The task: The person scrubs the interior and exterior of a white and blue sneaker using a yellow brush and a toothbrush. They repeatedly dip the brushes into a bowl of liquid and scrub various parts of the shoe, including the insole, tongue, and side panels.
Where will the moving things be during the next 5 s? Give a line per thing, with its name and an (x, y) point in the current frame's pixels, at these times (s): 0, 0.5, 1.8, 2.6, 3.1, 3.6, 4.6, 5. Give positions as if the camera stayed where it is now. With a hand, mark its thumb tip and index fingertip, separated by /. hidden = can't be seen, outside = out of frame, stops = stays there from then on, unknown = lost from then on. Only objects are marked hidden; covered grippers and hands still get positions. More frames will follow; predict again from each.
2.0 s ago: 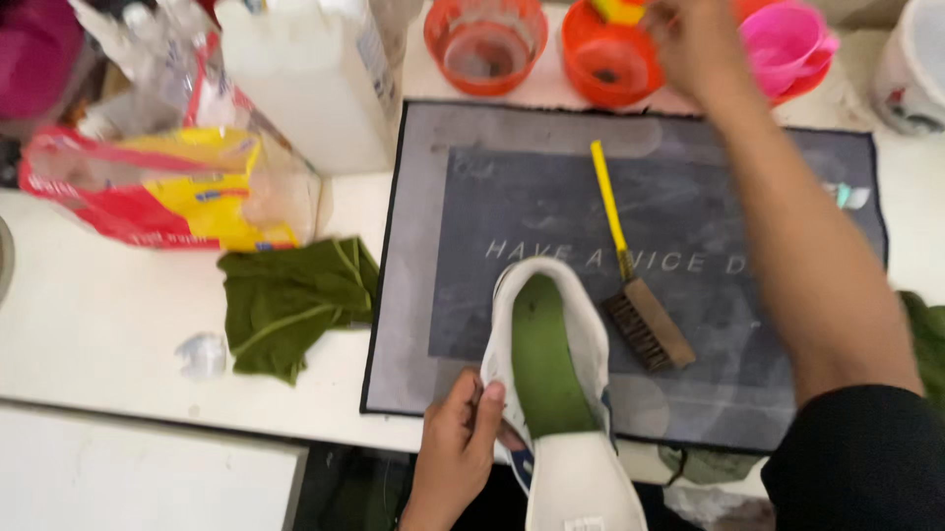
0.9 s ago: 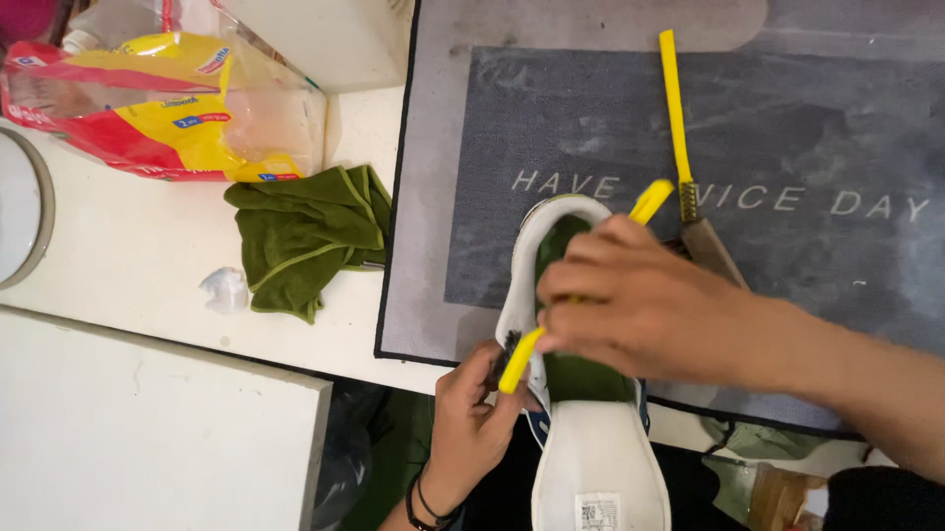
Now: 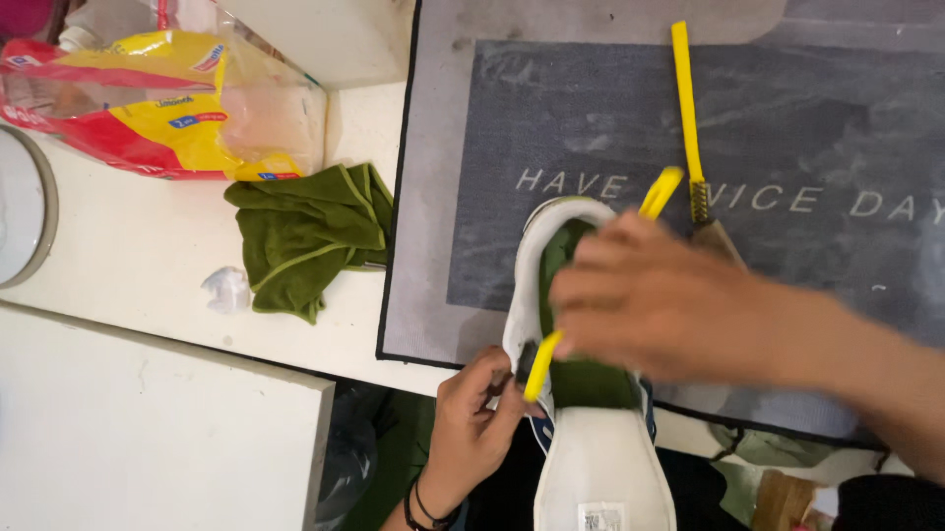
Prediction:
white and blue sneaker with green insole: (591, 383) (592, 381) (597, 408) (606, 402) (600, 398) (594, 406) (542, 380) (516, 413)
yellow brush with black bristles: (601, 280) (628, 227) (580, 271) (624, 192) (610, 233) outside outside (523, 314)
left hand: (520, 386)/(517, 395) (530, 385)/(519, 401) (514, 382)/(510, 261) (547, 361)/(515, 260) (547, 355)/(520, 259) (566, 360)/(544, 267) (466, 302)/(497, 275) (294, 373)/(433, 269)
right hand: (571, 352)/(566, 360) (584, 275)/(567, 295) (558, 322)/(563, 335) (597, 244)/(589, 272) (610, 238)/(591, 247) outside outside (489, 368)/(487, 351)

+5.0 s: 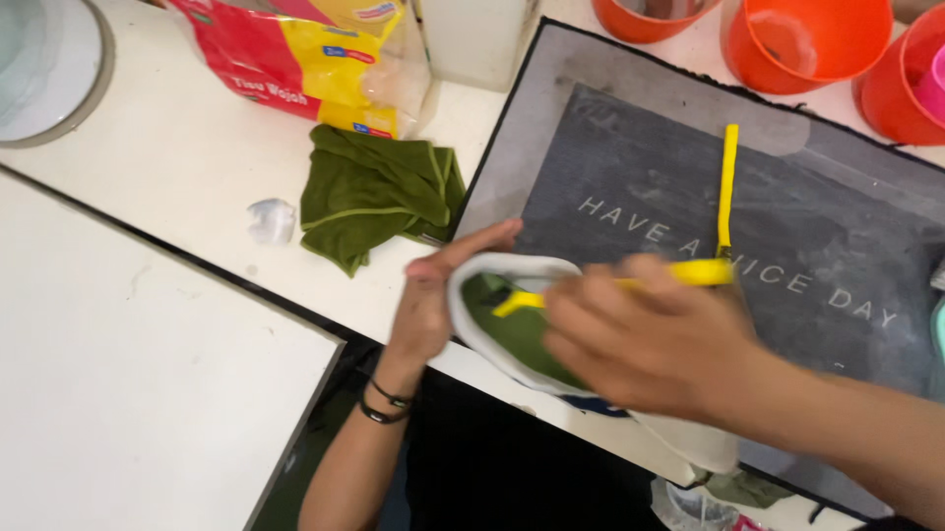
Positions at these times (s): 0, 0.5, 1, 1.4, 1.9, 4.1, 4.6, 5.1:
white and blue sneaker with green insole: (583, 369) (610, 371) (609, 358) (609, 361) (619, 358) (590, 277) (583, 281) (583, 283)
yellow brush with black bristles: (613, 286) (608, 243) (565, 222) (541, 265) (575, 227) (792, 84) (596, 211) (599, 212)
left hand: (413, 282)/(518, 242) (431, 290)/(521, 253) (452, 267)/(513, 246) (464, 265)/(512, 245) (469, 270)/(514, 249) (514, 281)/(525, 264) (497, 273)/(521, 290) (500, 282)/(526, 293)
right hand: (574, 324)/(565, 314) (561, 275)/(556, 276) (534, 291)/(532, 292) (525, 296)/(533, 305) (566, 289)/(540, 303) (801, 165)/(784, 143) (561, 284)/(576, 275) (558, 289)/(560, 291)

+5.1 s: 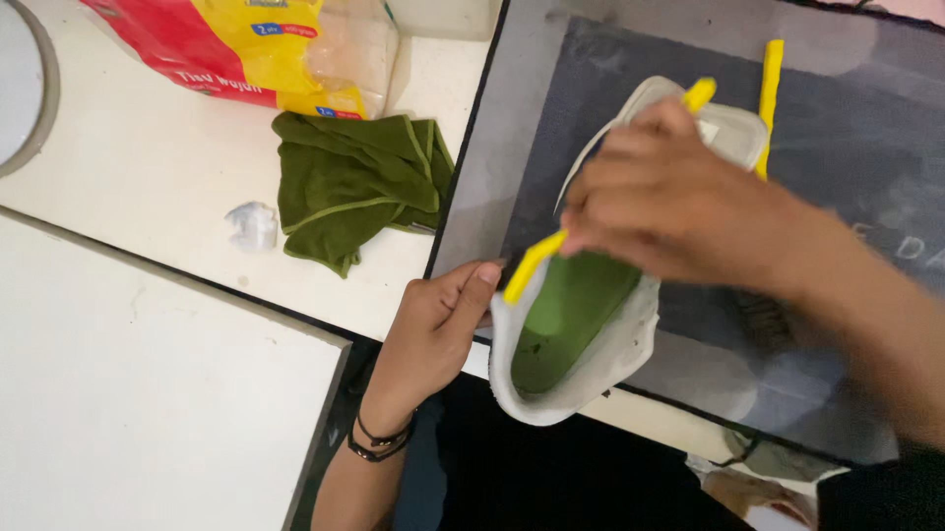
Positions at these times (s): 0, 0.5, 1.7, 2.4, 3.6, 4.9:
white and blue sneaker with green insole: (594, 273) (604, 274) (603, 267) (619, 271) (606, 266) (615, 270)
yellow brush with black bristles: (605, 192) (606, 231) (601, 268) outside (857, 79) (660, 172)
left hand: (495, 284)/(529, 287) (490, 285)/(527, 294) (509, 349)/(520, 287) (572, 297)/(556, 210) (508, 291)/(543, 223) (534, 298)/(549, 224)
right hand: (563, 288)/(565, 293) (562, 299)/(575, 296) (583, 298)/(593, 294) outside (887, 121)/(877, 101) (650, 229)/(649, 235)

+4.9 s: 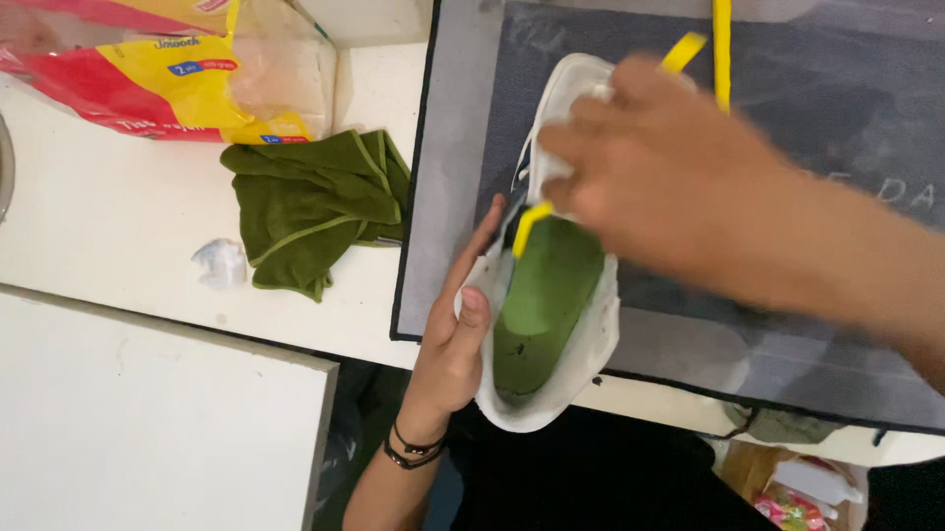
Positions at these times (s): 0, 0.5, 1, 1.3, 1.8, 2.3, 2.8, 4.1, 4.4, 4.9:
white and blue sneaker with green insole: (561, 258) (565, 256) (568, 245) (549, 242) (551, 236) (548, 237) (553, 245) (560, 248) (566, 236) (562, 243)
yellow brush with black bristles: (605, 148) (602, 172) (547, 262) (576, 245) (546, 311) (583, 247) (621, 165) (617, 142) (577, 253) (613, 191)
left hand: (474, 301)/(496, 218) (470, 298)/(501, 216) (467, 300)/(502, 218) (446, 301)/(492, 218) (441, 305)/(497, 220) (439, 307)/(497, 219) (457, 301)/(500, 217) (463, 311)/(505, 223) (429, 317)/(508, 222) (422, 332)/(512, 227)
right hand: (605, 207)/(604, 214) (618, 251)/(594, 246) (548, 303)/(562, 316) (590, 303)/(575, 309) (574, 383)/(564, 382) (623, 317)/(575, 313) (604, 212)/(601, 227) (637, 204)/(613, 207) (577, 278)/(581, 305) (613, 252)/(586, 244)

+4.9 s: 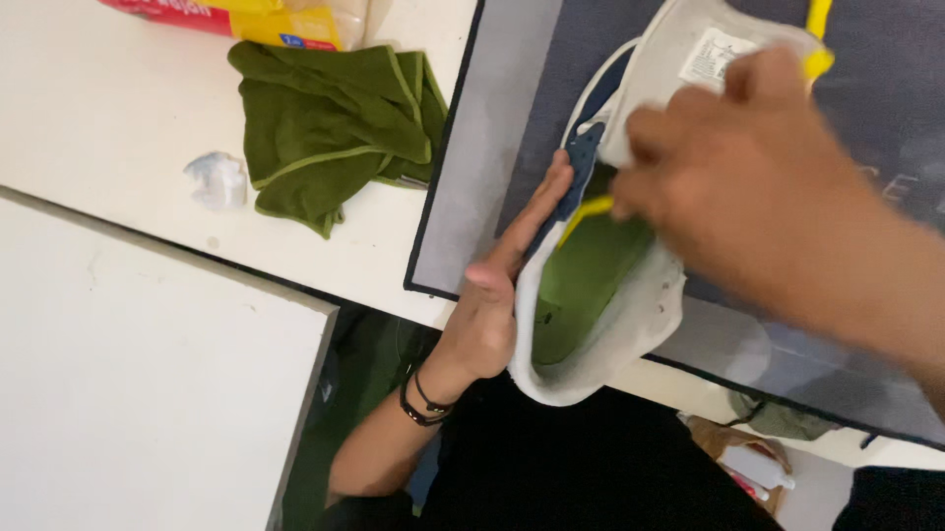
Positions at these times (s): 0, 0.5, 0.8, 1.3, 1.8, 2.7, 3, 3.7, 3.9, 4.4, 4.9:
white and blue sneaker with green insole: (628, 207) (633, 216) (619, 216) (625, 221) (632, 230) (615, 223) (599, 228) (649, 274) (644, 278) (639, 254) (641, 262)
yellow brush with black bristles: (691, 155) (647, 360) (678, 219) (716, 102) (915, 15) outside outside (915, 69) stops
wooden block scrub brush: (801, 231) (801, 231) (801, 231) (801, 231) (801, 231) (801, 231) (801, 231) (800, 250) outside outside outside
left hand: (475, 285)/(570, 180) (557, 286)/(565, 184) (522, 291)/(560, 192) (531, 290)/(559, 180) (558, 295)/(573, 182) (631, 287)/(689, 287) (632, 243)/(662, 260) (473, 255)/(437, 177) (522, 219)/(501, 171) (572, 194)/(558, 145) (522, 176)/(554, 123)
right hand: (663, 225)/(635, 212) (647, 403)/(640, 376) (667, 241)/(610, 272) (686, 143)/(668, 181) (898, 28)/(910, 7) outside outside (767, 278)/(788, 224) outside outside unknown

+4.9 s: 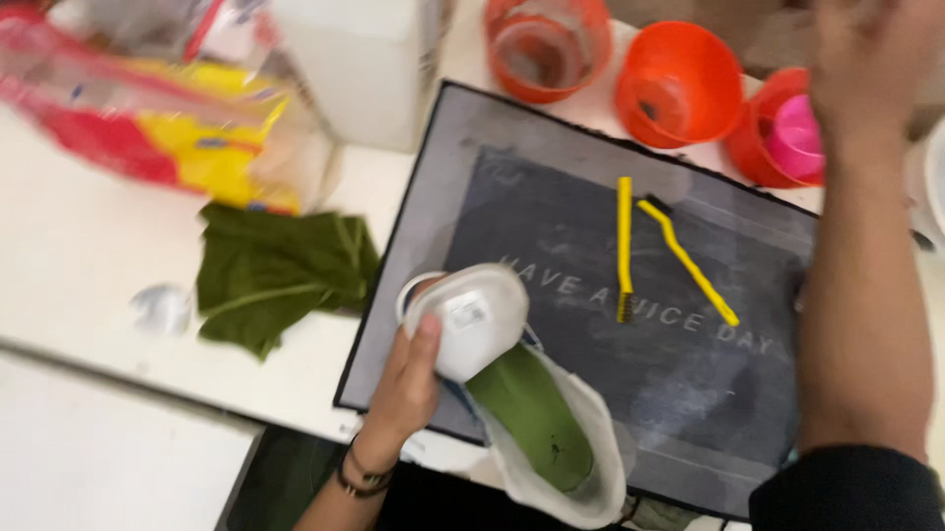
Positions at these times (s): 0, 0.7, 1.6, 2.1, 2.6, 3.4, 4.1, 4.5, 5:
white and blue sneaker with green insole: (517, 391) (499, 396) (502, 402) (504, 392) (508, 425) (515, 436) (519, 424) (500, 410) (515, 441)
wooden block scrub brush: (615, 146) (469, 313) (447, 253) (508, 285) (454, 322) (459, 344) (486, 331) (459, 434) (504, 408)
left hand: (432, 327)/(457, 285) (415, 281)/(479, 292) (402, 286)/(469, 293) (404, 299)/(460, 281) (404, 327)/(448, 296) (440, 386)/(450, 332) (456, 416)/(449, 334) (453, 391)/(458, 345) (479, 396)/(473, 339)

